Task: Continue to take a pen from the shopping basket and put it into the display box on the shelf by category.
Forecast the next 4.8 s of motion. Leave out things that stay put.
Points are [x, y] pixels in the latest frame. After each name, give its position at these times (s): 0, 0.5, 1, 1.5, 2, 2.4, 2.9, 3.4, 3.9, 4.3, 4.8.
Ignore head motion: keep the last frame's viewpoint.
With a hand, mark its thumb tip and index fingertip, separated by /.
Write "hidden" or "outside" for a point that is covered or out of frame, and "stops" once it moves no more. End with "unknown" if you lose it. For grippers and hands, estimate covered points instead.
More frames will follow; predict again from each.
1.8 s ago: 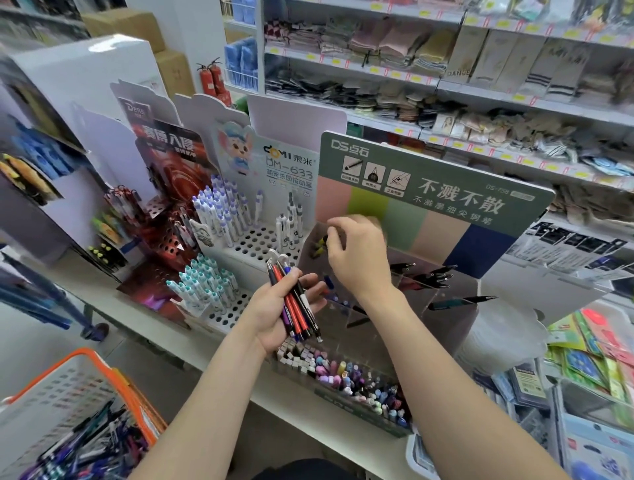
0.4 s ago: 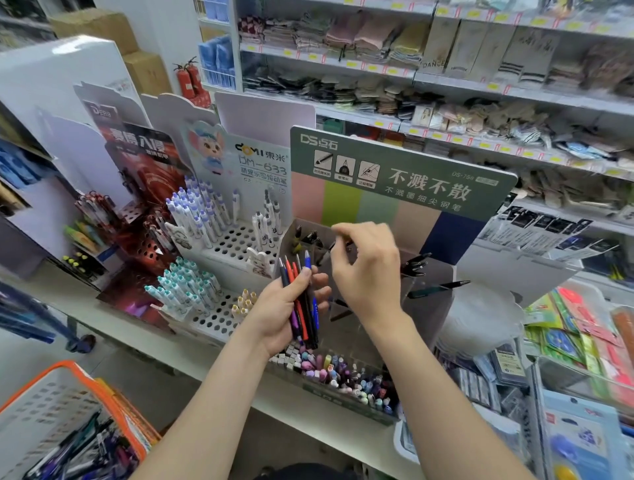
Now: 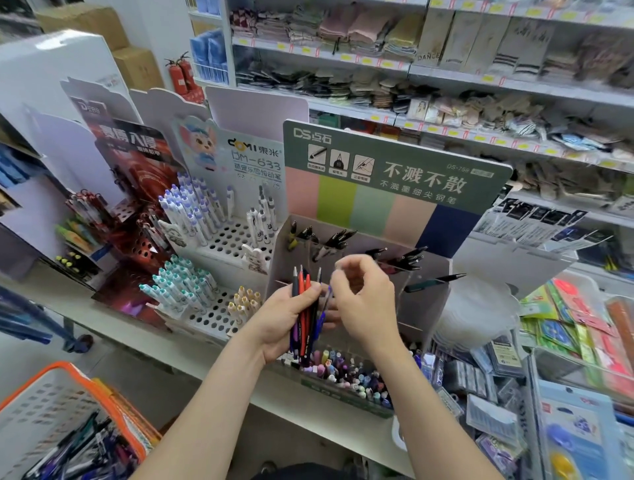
bunch of assorted pens: [302, 315] [282, 320] [297, 315] [300, 310] [304, 314] [266, 321] [265, 315] [263, 315] [276, 315] [291, 311] [314, 318]
blue pen: [322, 315] [318, 288] hidden hidden hidden hidden hidden hidden hidden hidden hidden
dark blue pen: hidden hidden [310, 292] [360, 259] hidden hidden hidden hidden hidden hidden hidden
red pen: [302, 312] [301, 313] [300, 315] [308, 306] [311, 310] [321, 248] hidden hidden hidden hidden hidden
red pen: hidden hidden hidden [300, 310] [292, 308] [286, 307] [277, 305] [299, 256] hidden hidden hidden
dark pen with silver tip: hidden hidden hidden hidden hidden hidden hidden hidden [285, 299] [359, 260] hidden
bright blue pen: hidden hidden hidden hidden [299, 311] [261, 318] [260, 315] [259, 317] [270, 314] [285, 315] [313, 317]
left hand: [321, 287]/[330, 294] [295, 291]/[289, 293] [318, 287]/[323, 295] [313, 279]/[324, 283] [329, 280]/[334, 292] [270, 270]/[275, 292] [282, 278]/[291, 294] [265, 276]/[284, 282] [288, 278]/[300, 293] [300, 281]/[314, 288] [327, 298]/[335, 306]
right hand: [340, 273]/[338, 268] [329, 284]/[326, 280] [320, 268]/[314, 272] [372, 268]/[373, 259] [331, 272]/[326, 272] [346, 238]/[340, 233] [286, 267]/[282, 275] [314, 246]/[314, 246] [295, 274]/[291, 278] [370, 269]/[371, 255] [344, 277]/[334, 264]

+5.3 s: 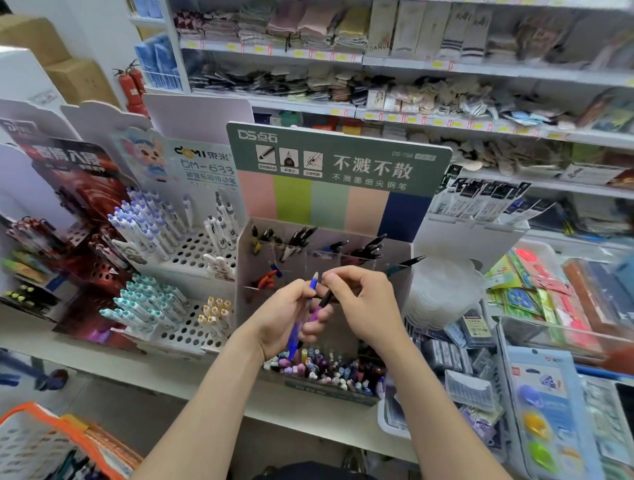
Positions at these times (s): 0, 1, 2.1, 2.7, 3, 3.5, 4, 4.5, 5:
bright blue pen: [302, 317] [316, 326] [278, 294] hidden hidden hidden hidden hidden hidden
left hand: [317, 293]/[328, 300] [323, 309]/[335, 308] [246, 313]/[268, 299] [175, 414]/[197, 392] outside/[112, 469] outside outside outside outside
right hand: [333, 275]/[324, 278] [347, 294]/[343, 284] [293, 295]/[278, 284] [219, 429]/[214, 425] outside outside outside outside outside

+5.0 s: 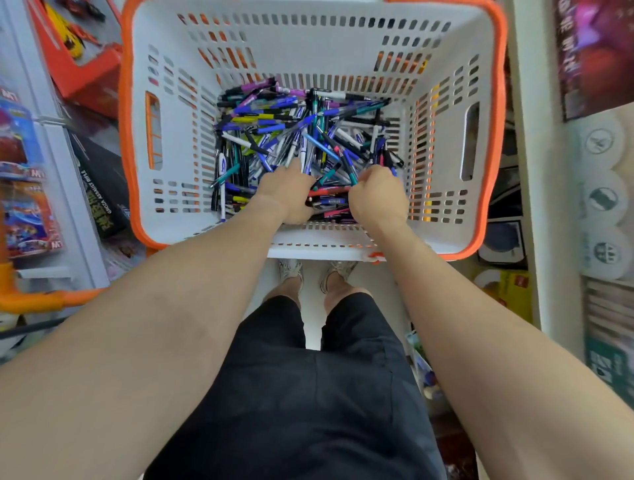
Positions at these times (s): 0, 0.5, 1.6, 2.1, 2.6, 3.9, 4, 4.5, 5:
bunch of mostly black pens: [327, 200] [340, 178] outside [400, 26] [468, 13] outside outside outside outside
orange-red pen: hidden [335, 172] outside outside outside hidden hidden hidden hidden
left hand: [312, 209]/[305, 193] [323, 191]/[310, 189] [428, 29]/[419, 64] [456, 42]/[457, 62] [531, 41]/[506, 35] outside outside outside outside
right hand: [364, 194]/[360, 186] [385, 182]/[384, 159] [383, 160]/[346, 178] [382, 143]/[371, 112] [423, 69]/[379, 20] outside outside outside outside

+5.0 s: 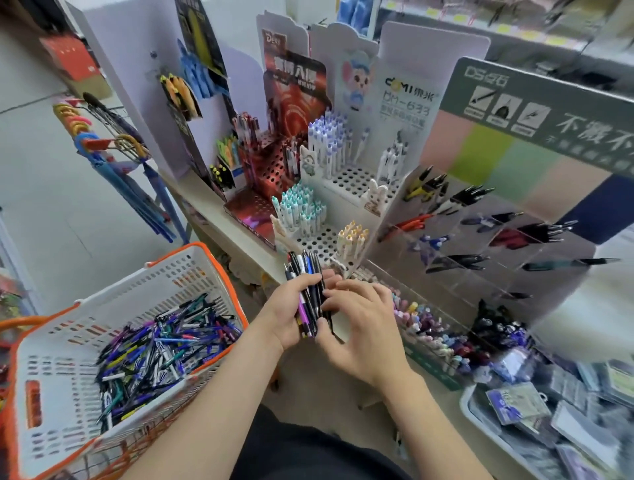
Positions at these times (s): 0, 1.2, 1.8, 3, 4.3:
bunch of mostly black pens: [308, 292] [325, 305] [328, 321] [336, 327] [329, 311]
left hand: [321, 277]/[337, 275] [343, 274]/[359, 292] [361, 316]/[366, 321] [373, 320]/[371, 324] [357, 295]/[355, 307]
right hand: [324, 320]/[326, 310] [333, 326]/[332, 321] [350, 279]/[350, 284] [362, 282]/[354, 280] [361, 290]/[356, 295]

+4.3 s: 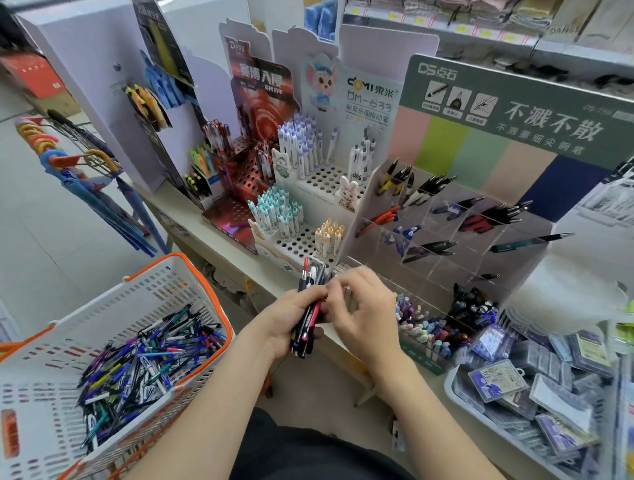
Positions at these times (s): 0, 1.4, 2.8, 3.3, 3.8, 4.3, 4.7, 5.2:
bunch of mostly black pens: [308, 307] [309, 306] [323, 327] [346, 322] [358, 291] [345, 248] [357, 237] [375, 227]
orange-red pen: hidden hidden hidden [368, 271] [436, 220] [376, 210] [388, 197] hidden
black and white pen: hidden hidden hidden hidden hidden [352, 257] [363, 245] [440, 161]
pink and black pen: [313, 317] [313, 309] hidden hidden hidden hidden hidden [381, 233]
left hand: [334, 288]/[333, 301] [323, 268]/[335, 295] [352, 322]/[353, 320] [382, 316]/[378, 320] [391, 289]/[383, 296] [370, 239]/[371, 240] [380, 209]/[378, 241] [390, 200]/[398, 210]
right hand: [336, 282]/[332, 288] [343, 287]/[340, 275] [345, 280]/[333, 279] [376, 263]/[372, 256] [464, 219]/[468, 211] [383, 205]/[383, 201] [377, 213]/[375, 211] [486, 136]/[486, 131]

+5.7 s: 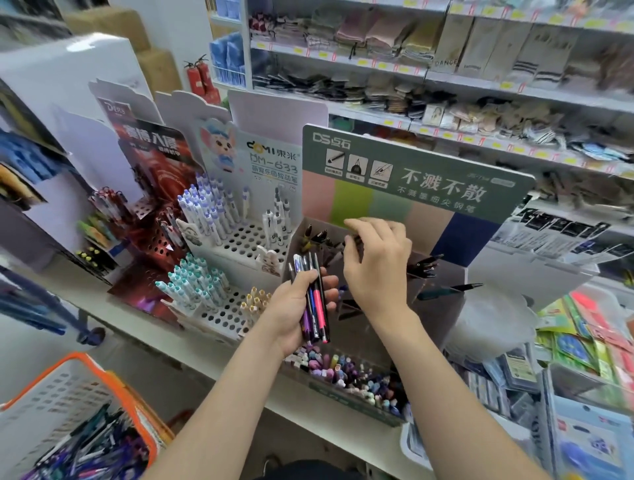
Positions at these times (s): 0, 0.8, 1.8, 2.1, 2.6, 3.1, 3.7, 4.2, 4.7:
bunch of mostly black pens: [310, 300] [332, 310] [333, 305] [324, 312] [332, 316] [322, 297] [335, 307] [337, 314] [360, 310]
black pen: hidden hidden [406, 287] [379, 285] hidden hidden hidden hidden hidden
pink and black pen: [319, 307] [340, 318] [341, 316] [331, 316] [340, 324] [329, 308] [339, 315] [436, 273] hidden
left hand: [320, 271]/[333, 276] [344, 286]/[355, 287] [342, 280]/[349, 283] [340, 287]/[338, 291] [350, 292]/[358, 304] [332, 275]/[342, 277] [357, 284]/[356, 309] [350, 279]/[357, 294] [374, 290]/[378, 291]
right hand: [354, 239]/[349, 225] [398, 274]/[399, 266] [447, 271]/[449, 265] [392, 280]/[394, 276] [363, 277]/[356, 274] [413, 262]/[408, 254] [364, 281]/[358, 280] [489, 273]/[479, 264] [428, 266]/[433, 250]

